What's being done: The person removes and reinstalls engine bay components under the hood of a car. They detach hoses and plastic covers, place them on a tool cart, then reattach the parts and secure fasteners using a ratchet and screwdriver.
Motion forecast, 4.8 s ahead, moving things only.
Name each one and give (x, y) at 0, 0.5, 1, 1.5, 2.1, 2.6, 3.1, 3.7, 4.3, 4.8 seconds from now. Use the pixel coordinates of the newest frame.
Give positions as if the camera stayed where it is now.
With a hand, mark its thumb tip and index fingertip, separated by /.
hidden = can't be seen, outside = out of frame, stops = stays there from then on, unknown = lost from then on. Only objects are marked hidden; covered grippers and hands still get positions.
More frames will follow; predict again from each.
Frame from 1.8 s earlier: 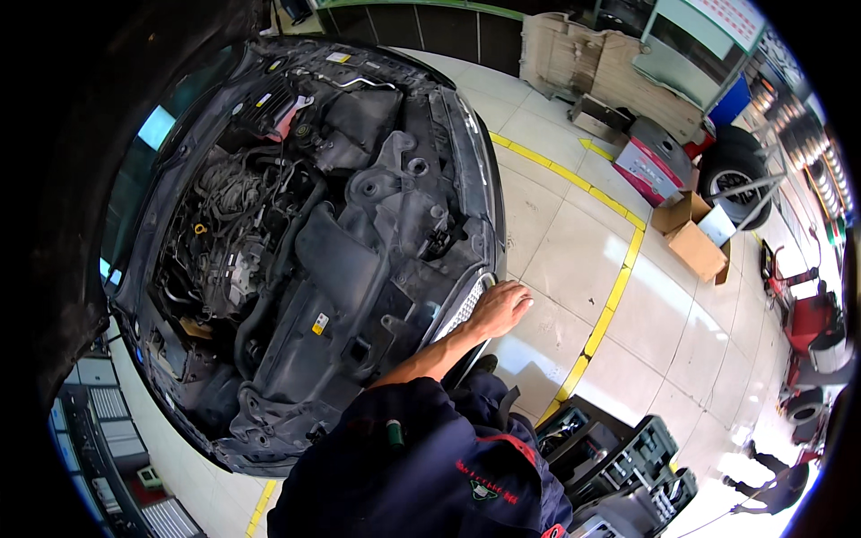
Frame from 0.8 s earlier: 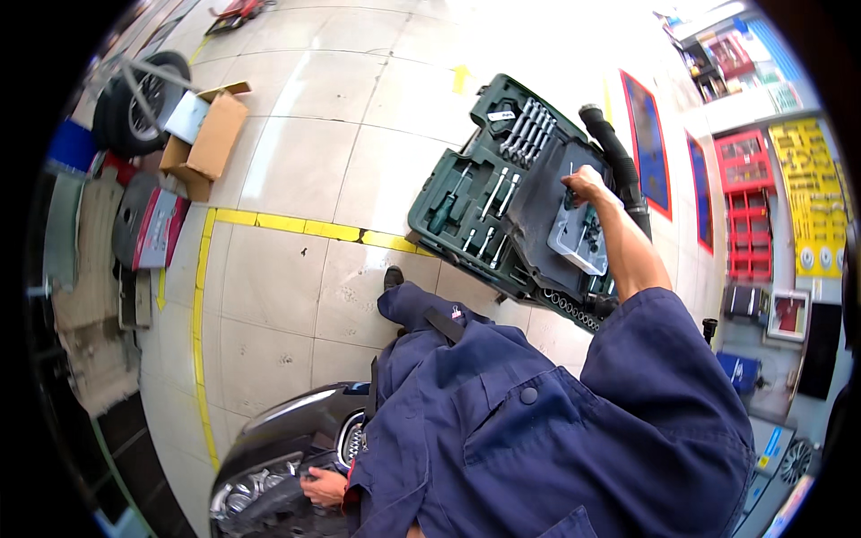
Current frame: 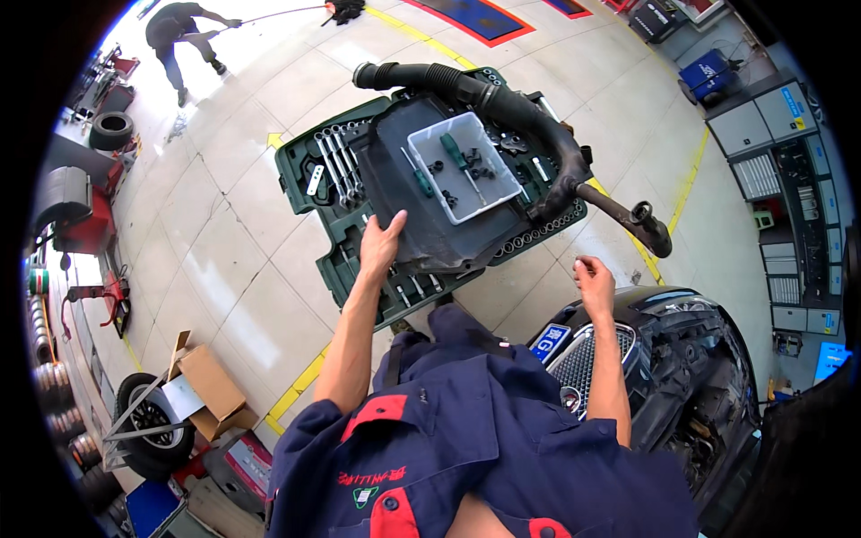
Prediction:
black curved intake hose: (549, 132) (551, 110) (554, 120) (546, 91) (496, 136) (466, 161) stops
black plastic cover panel: (420, 222) (410, 219) (351, 261) (341, 274) (338, 255) (317, 266) (327, 297) stops
clear plastic parts tray: (464, 167) (452, 166) (394, 198) (372, 212) (379, 203) (366, 221) (371, 239) stops
small ratchet wrench: hidden hidden hidden hidden hidden hidden hidden (598, 116) (639, 159) (624, 137)
chrome deep socket: hidden hidden hidden hidden hidden hidden hidden (557, 261) (555, 257) (580, 265)
black tool cart with socket set: (437, 202) (437, 202) (437, 202) (437, 202) (437, 202) (437, 202) (508, 134) (430, 217) stops
left hand: (401, 214)/(390, 215) (410, 194)/(406, 195) (330, 250)/(331, 253) (321, 280)/(321, 282) (341, 267)/(339, 267) (345, 258)/(314, 267) (530, 259)/(524, 266) (561, 268)/(551, 267) (560, 261)/(551, 252) (544, 240)/(536, 230)
right hand: (574, 261)/(575, 258) (565, 180)/(574, 173) (573, 181)/(578, 179) (576, 150)/(579, 144) (512, 176)/(527, 171) (569, 138)/(563, 127) (527, 54)/(522, 57) (606, 126)/(608, 130) (640, 165)/(646, 174) (624, 144)/(629, 151)

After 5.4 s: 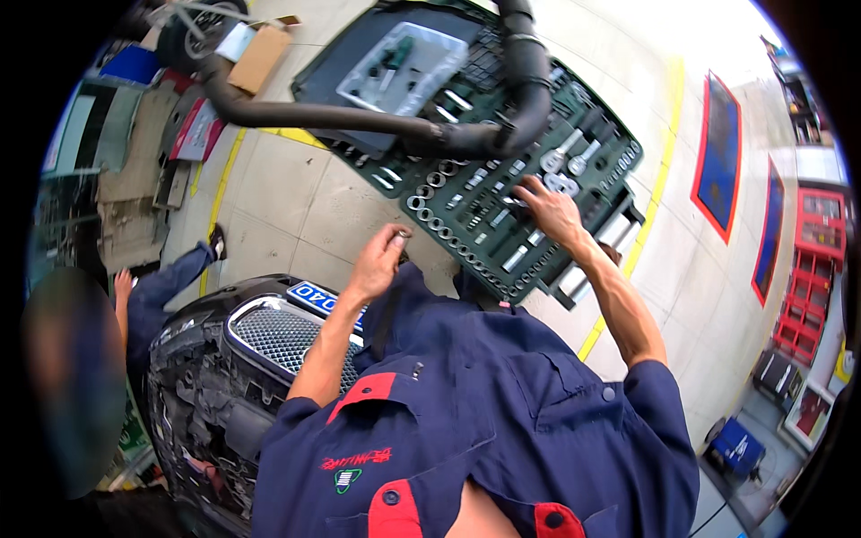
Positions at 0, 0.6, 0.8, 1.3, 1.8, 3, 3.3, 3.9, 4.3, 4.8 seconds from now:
small ratchet wrench: (429, 243) (219, 251) (150, 251) (126, 246) (94, 274) (94, 367) (99, 380) (120, 415) (131, 407) (132, 401)
black-handled socket driver: (513, 208) (365, 242) (290, 233) (222, 199) (152, 254) (131, 348) (139, 369) (160, 408) (170, 398) (169, 402)
chrome deep socket: (402, 235) (222, 252) (169, 256) hidden hidden hidden hidden (124, 397) (134, 392) hidden
left hand: (403, 234)/(410, 234) (216, 260)/(222, 254) (165, 265)/(170, 261) (131, 268)/(136, 269) (100, 290)/(105, 292) (97, 365)/(100, 360) (105, 375)/(110, 377) (134, 380)/(135, 383) (136, 370)/(138, 371) (139, 391)/(144, 397)
right hand: (533, 204)/(519, 189) (242, 268)/(259, 253) (174, 267)/(182, 259) (136, 248)/(149, 249) (92, 272)/(103, 273) (94, 368)/(100, 370) (101, 383)/(105, 386) (123, 410)/(125, 415) (134, 402)/(136, 406) (132, 392)/(137, 397)

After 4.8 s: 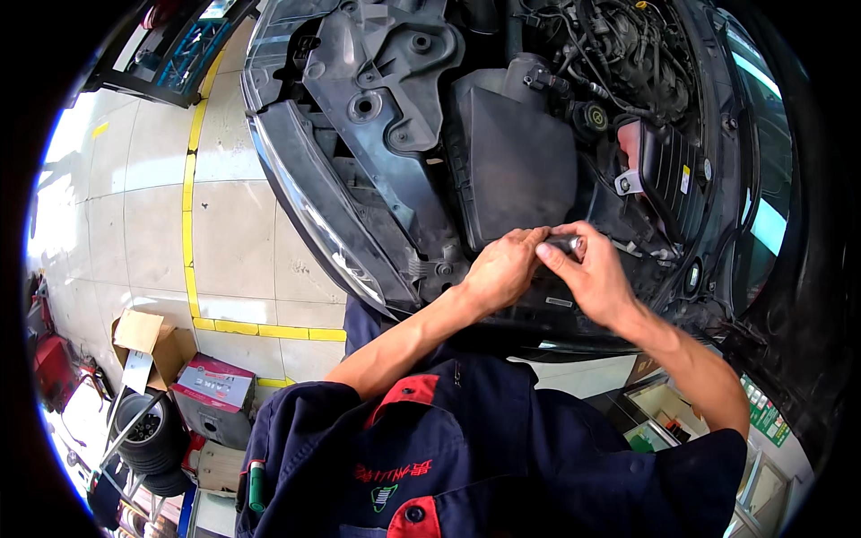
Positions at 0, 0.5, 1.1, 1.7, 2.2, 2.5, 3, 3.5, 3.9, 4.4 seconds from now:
small ratchet wrench: (576, 245) hidden hidden hidden (582, 186) (562, 218) (636, 281) (644, 290) stops
black-handled socket driver: (556, 243) hidden hidden hidden (584, 230) (590, 223) (595, 222) (588, 235) (574, 248) (564, 249)
left hand: (537, 262)/(545, 230) (555, 265)/(550, 243) (570, 267)/(569, 248) (586, 259)/(582, 242) (592, 255)/(581, 229) (599, 246)/(582, 227) (595, 243)/(594, 218) (588, 253)/(583, 227) (575, 257)/(568, 239) (565, 259)/(561, 234)
right hand: (541, 256)/(554, 244) (570, 262)/(575, 242) (584, 272)/(590, 251) (603, 259)/(610, 247) (642, 234)/(641, 215) (612, 235)/(620, 213) (669, 292)/(674, 284) (602, 254)/(608, 244) (581, 268)/(595, 252) (586, 263)/(579, 246)

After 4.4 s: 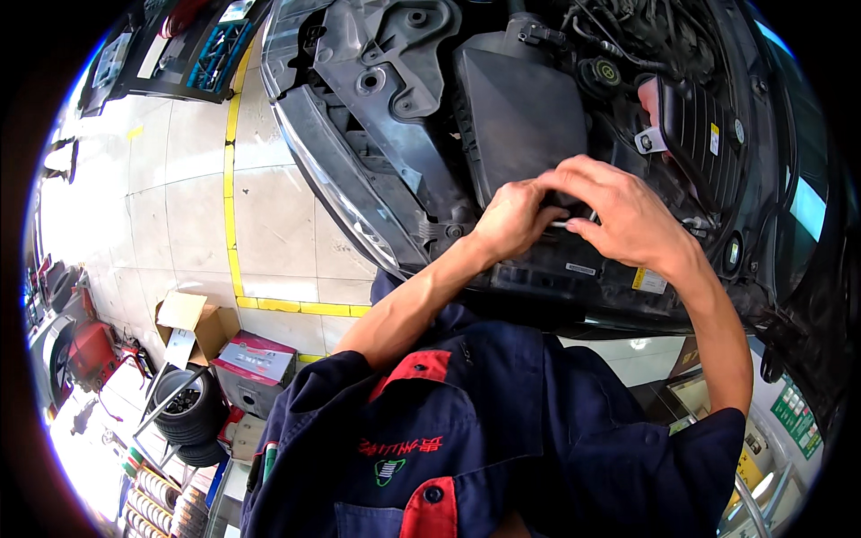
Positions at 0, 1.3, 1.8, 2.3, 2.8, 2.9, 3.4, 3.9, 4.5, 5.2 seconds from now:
black-handled socket driver: (558, 199) hidden hidden hidden (555, 193) (553, 178) (633, 201) (685, 278) (675, 276) (671, 272)
chrome deep socket: hidden hidden hidden hidden hidden hidden (627, 182) (672, 227) (667, 230) (662, 228)
left hand: (564, 213)/(558, 186) (569, 222)/(562, 195) (576, 210)/(569, 185) (572, 211)/(573, 187) (570, 208)/(563, 190) (577, 205)/(567, 184) (569, 171)/(602, 145) (616, 172)/(620, 162) (628, 168)/(636, 156) (601, 11)/(580, 11)
right hand: (579, 211)/(569, 192) (578, 207)/(578, 197) (599, 202)/(595, 185) (595, 199)/(585, 185) (592, 204)/(586, 192) (592, 199)/(589, 186) (692, 210)/(690, 200) (717, 283)/(723, 276) (711, 274)/(716, 265) (699, 269)/(712, 255)

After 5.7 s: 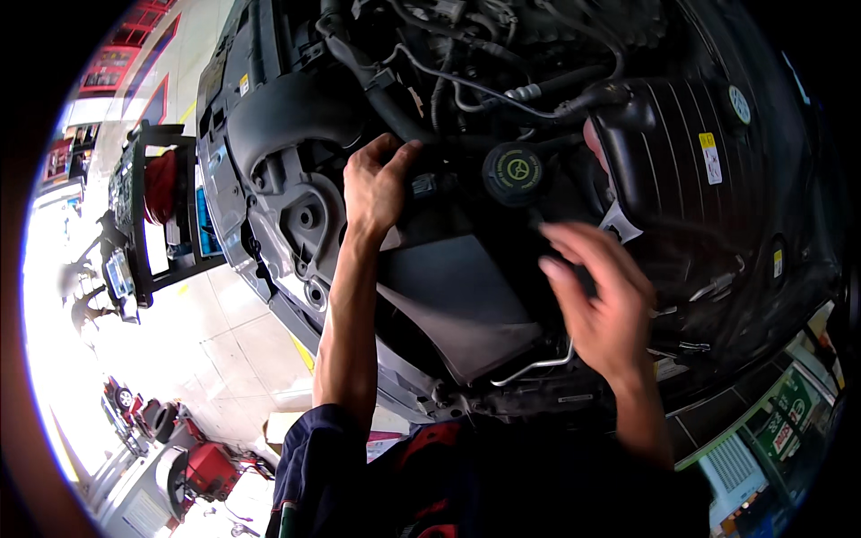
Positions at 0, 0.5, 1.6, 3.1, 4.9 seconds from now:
left hand: (413, 144)/(404, 163) (368, 178)/(382, 174) (399, 217)/(386, 186) (390, 197)/(394, 199) (390, 230)/(361, 196)
right hand: (558, 264)/(559, 227) (383, 208)/(412, 221) (476, 248)/(494, 232) (427, 182)/(395, 173) (390, 204)/(397, 191)

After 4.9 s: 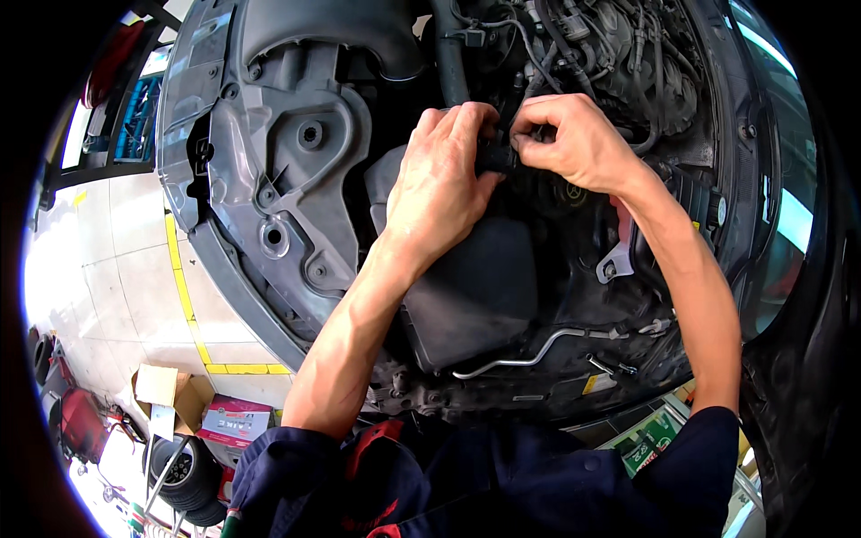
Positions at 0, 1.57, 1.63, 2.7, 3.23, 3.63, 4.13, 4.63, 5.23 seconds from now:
left hand: (491, 170)/(492, 117) outside outside (55, 370)/(67, 381) (128, 468)/(131, 458) (113, 408)/(120, 408) (69, 362)/(75, 362) (66, 353)/(73, 354) unknown
right hand: (521, 144)/(522, 135) outside outside (41, 344)/(43, 337) unknown

